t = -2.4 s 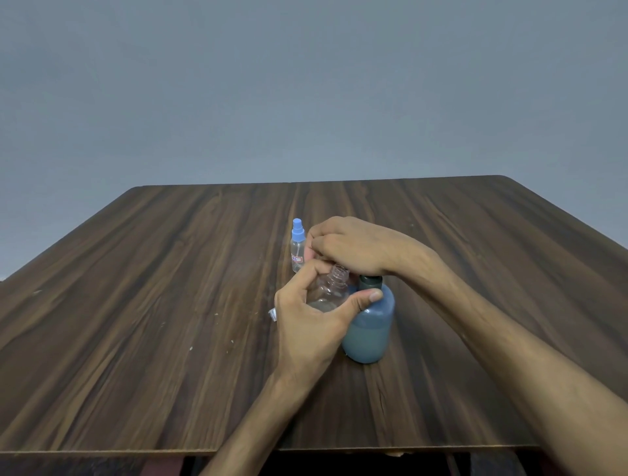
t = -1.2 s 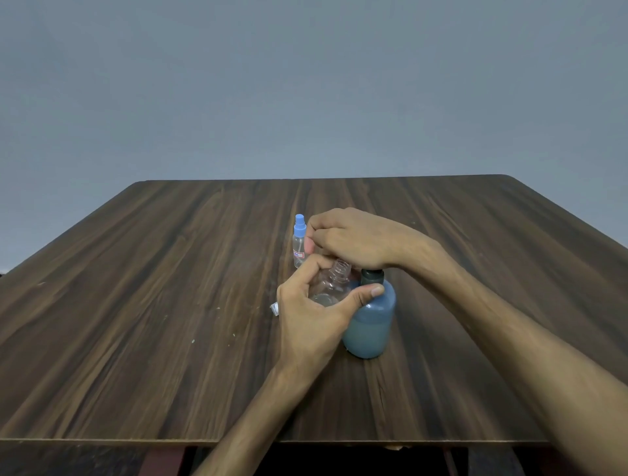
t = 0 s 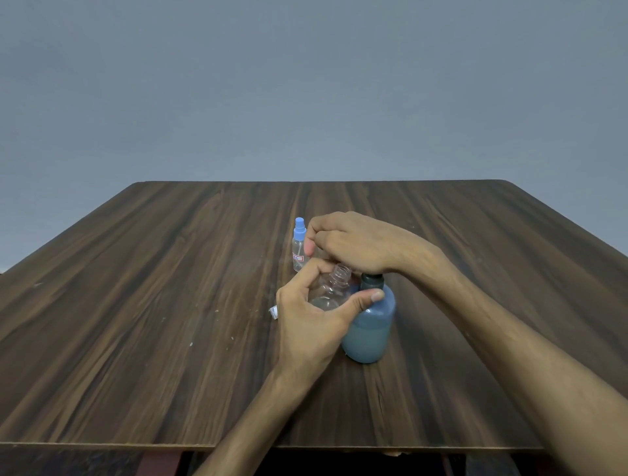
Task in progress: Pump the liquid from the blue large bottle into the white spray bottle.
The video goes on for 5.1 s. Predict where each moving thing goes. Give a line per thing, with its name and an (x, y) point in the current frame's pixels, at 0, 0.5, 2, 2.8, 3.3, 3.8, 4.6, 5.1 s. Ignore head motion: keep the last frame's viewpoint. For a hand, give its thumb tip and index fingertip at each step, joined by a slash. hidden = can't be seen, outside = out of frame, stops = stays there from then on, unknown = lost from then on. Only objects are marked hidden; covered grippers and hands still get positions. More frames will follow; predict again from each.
right hand: (321, 236)/(309, 256) (323, 246)/(311, 263) (323, 254)/(330, 270) (319, 245)/(318, 268) (314, 240)/(310, 266) (312, 234)/(307, 256) (313, 229)/(312, 252) (311, 226)/(305, 252)

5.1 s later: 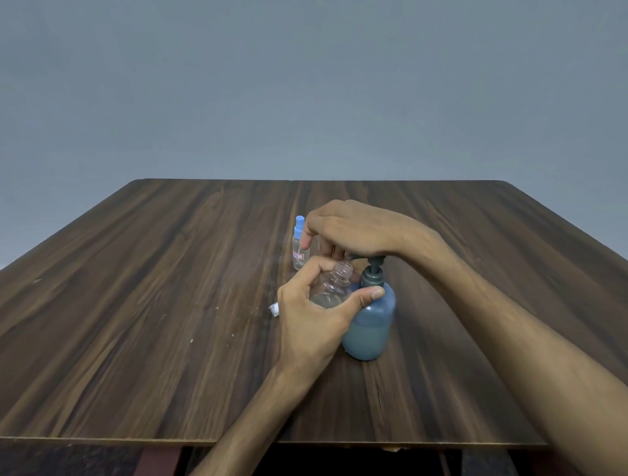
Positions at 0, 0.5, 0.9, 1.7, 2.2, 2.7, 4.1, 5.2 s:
right hand: (312, 224)/(306, 250) (312, 237)/(310, 264) (308, 236)/(308, 264) (312, 211)/(301, 235) (302, 217)/(295, 249) (311, 218)/(299, 227) (302, 213)/(291, 236) (311, 220)/(301, 227)

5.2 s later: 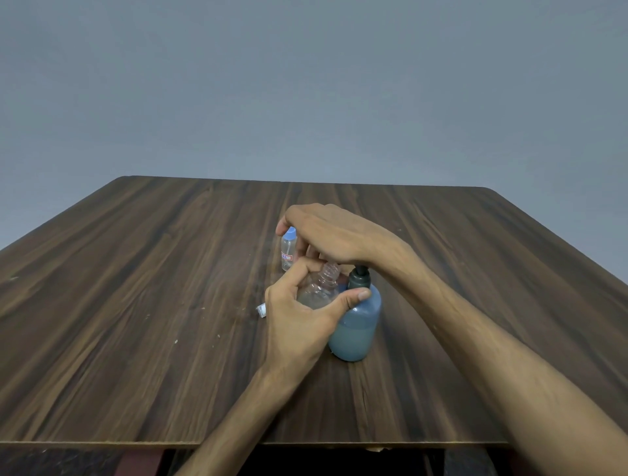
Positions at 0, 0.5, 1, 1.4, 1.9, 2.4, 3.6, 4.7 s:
right hand: (300, 222)/(290, 228) (292, 220)/(286, 243) (295, 221)/(282, 233) (294, 219)/(285, 248) (293, 219)/(284, 246) (294, 220)/(288, 245) (294, 223)/(293, 251) (296, 218)/(294, 243)

